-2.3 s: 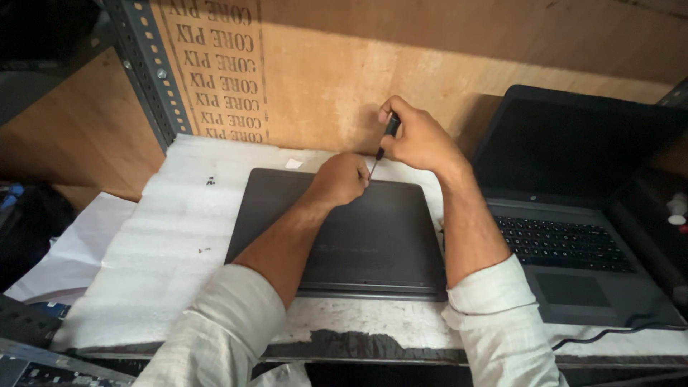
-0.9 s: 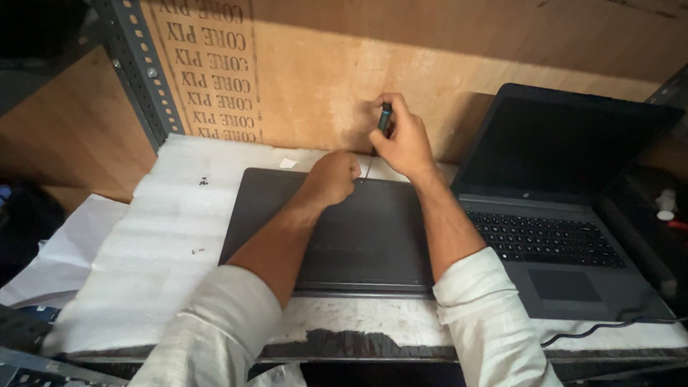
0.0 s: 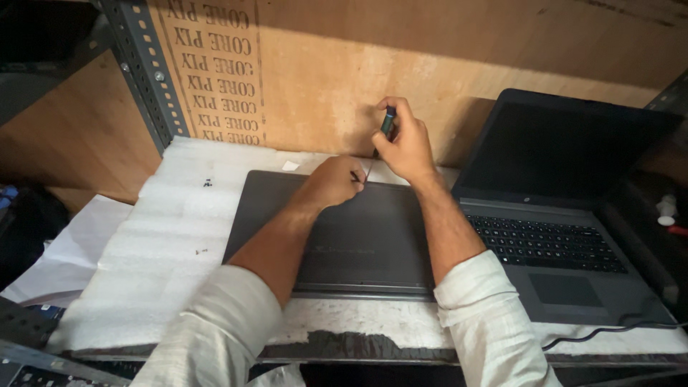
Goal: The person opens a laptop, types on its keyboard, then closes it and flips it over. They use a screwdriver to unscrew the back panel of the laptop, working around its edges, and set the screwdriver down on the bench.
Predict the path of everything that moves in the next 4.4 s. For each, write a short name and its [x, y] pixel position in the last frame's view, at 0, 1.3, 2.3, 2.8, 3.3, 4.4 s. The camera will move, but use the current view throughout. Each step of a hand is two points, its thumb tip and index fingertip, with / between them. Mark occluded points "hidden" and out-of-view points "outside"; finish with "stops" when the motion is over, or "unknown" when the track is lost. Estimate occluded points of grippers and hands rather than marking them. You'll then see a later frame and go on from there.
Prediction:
closed dark grey laptop: [333, 234] [333, 234] [333, 234] [333, 234] [339, 227] [342, 212]
black and green screwdriver: [382, 138] [423, 146] [425, 142] [425, 139] [435, 137] [487, 106]
left hand: [363, 186]/[365, 179] [322, 167]/[317, 166] [217, 249]/[204, 248] [284, 182]/[264, 186] [271, 133]/[265, 152] [204, 93]/[260, 126]
right hand: [379, 131]/[383, 106] [422, 124]/[426, 112] [426, 127]/[430, 105] [418, 126]/[435, 96] [435, 119]/[457, 94] [477, 98]/[504, 79]

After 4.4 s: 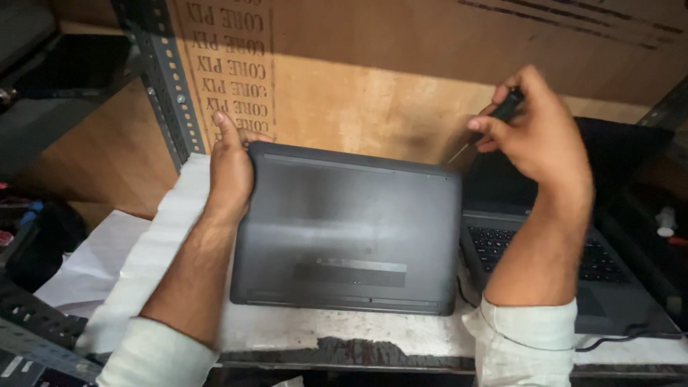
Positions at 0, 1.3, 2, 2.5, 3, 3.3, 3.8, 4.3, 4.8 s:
left hand: [217, 115]/[269, 145] [224, 114]/[271, 145] [226, 114]/[273, 146] [226, 117]/[270, 147] [228, 116]/[273, 146] [229, 116]/[273, 147] [229, 115]/[273, 146] [230, 116]/[272, 146] [243, 116]/[274, 143]
right hand: [476, 118]/[501, 100] [489, 102]/[495, 86] [489, 106]/[504, 80] [483, 110]/[496, 83] [488, 121]/[498, 82] [487, 117]/[498, 87] [477, 121]/[492, 84] [475, 123]/[488, 84] [474, 119]/[486, 81]

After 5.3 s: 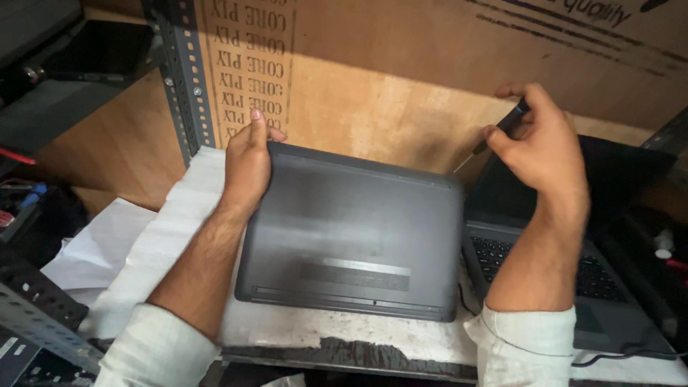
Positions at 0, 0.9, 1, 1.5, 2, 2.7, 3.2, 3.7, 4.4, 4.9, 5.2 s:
closed dark grey laptop: [351, 231] [353, 235] [355, 235] [357, 235] [357, 229] [359, 228] [358, 228] [358, 227] [356, 240] [357, 254] [357, 254]
black and green screwdriver: [493, 134] [428, 120] [396, 128] [358, 143] [360, 131] [338, 107] [327, 89] [315, 86] [319, 111] [311, 135] [308, 140]
left hand: [254, 113]/[281, 141] [295, 137]/[294, 136] [298, 146]/[298, 139] [325, 163]/[319, 151] [278, 116]/[289, 124] [268, 110]/[284, 123] [271, 112]/[285, 122] [273, 113]/[287, 123] [287, 132]/[292, 145] [299, 164]/[298, 166] [296, 156]/[296, 161]
right hand: [486, 130]/[498, 95] [422, 114]/[445, 77] [391, 124]/[409, 89] [358, 140]/[377, 108] [361, 128]/[385, 92] [334, 105]/[345, 58] [314, 83]/[337, 26] [309, 88]/[307, 21] [308, 105]/[321, 60] [303, 125]/[305, 91] [302, 126]/[302, 94]

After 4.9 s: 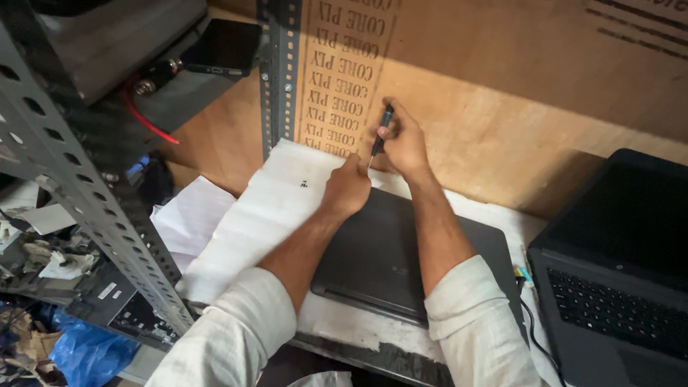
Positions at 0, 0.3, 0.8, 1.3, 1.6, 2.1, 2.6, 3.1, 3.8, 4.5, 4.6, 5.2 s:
black and green screwdriver: [380, 138] [377, 142] [372, 146] [371, 146] [371, 143] [373, 145] [373, 144] [378, 147] [439, 102] [641, 53] [603, 109] [501, 215]
left hand: [364, 164]/[362, 167] [362, 156]/[361, 161] [306, 212]/[306, 212] [289, 237]/[294, 233] [354, 166]/[354, 160] [371, 151]/[381, 143] [376, 150]/[375, 136] [365, 184]/[359, 183] [305, 196]/[308, 197] [284, 227]/[289, 228] [290, 235]/[289, 229] [286, 239]/[285, 234]
right hand: [374, 127]/[380, 94] [373, 128]/[377, 96] [376, 129]/[375, 98] [373, 142]/[374, 105] [372, 138]/[373, 101] [366, 126]/[374, 98] [371, 126]/[375, 98] [375, 136]/[388, 100] [447, 91]/[481, 64] [602, 126]/[641, 121] [583, 138]/[620, 138] [501, 216]/[514, 217]

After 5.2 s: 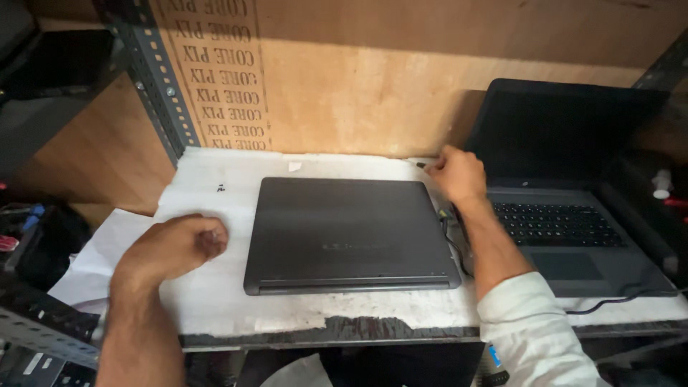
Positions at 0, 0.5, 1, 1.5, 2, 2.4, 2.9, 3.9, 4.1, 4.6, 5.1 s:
left hand: [224, 251]/[222, 246] [220, 247]/[220, 242] [323, 211]/[310, 201] [369, 173]/[351, 173] [364, 165]/[349, 166] [361, 163]/[345, 157] [364, 163]/[349, 157] [334, 150]/[320, 153] [336, 152]/[322, 159] [313, 172]/[306, 174] [289, 160]/[274, 163]
right hand: [430, 168]/[441, 166] [427, 177]/[434, 171] [377, 177]/[386, 177] [377, 177]/[388, 178] [378, 174]/[389, 174] [379, 173]/[391, 173] [379, 172]/[391, 174] [396, 160]/[409, 165] [397, 160]/[411, 165] [396, 172]/[411, 175] [417, 150]/[416, 151]

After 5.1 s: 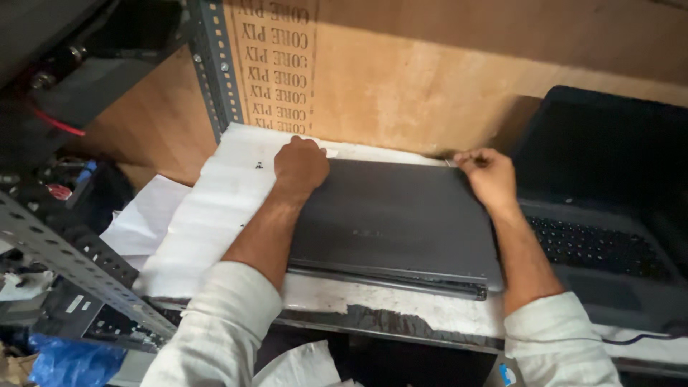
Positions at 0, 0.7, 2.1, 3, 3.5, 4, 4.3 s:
left hand: [327, 149]/[311, 150] [319, 145]/[298, 156] [311, 151]/[300, 148] [261, 143]/[264, 143] [269, 150]/[275, 145] [296, 125]/[302, 124] [291, 122]/[295, 124]
right hand: [457, 154]/[456, 155] [453, 162]/[450, 160] [446, 176]/[447, 174] [458, 170]/[463, 172] [457, 172]/[460, 176] stops

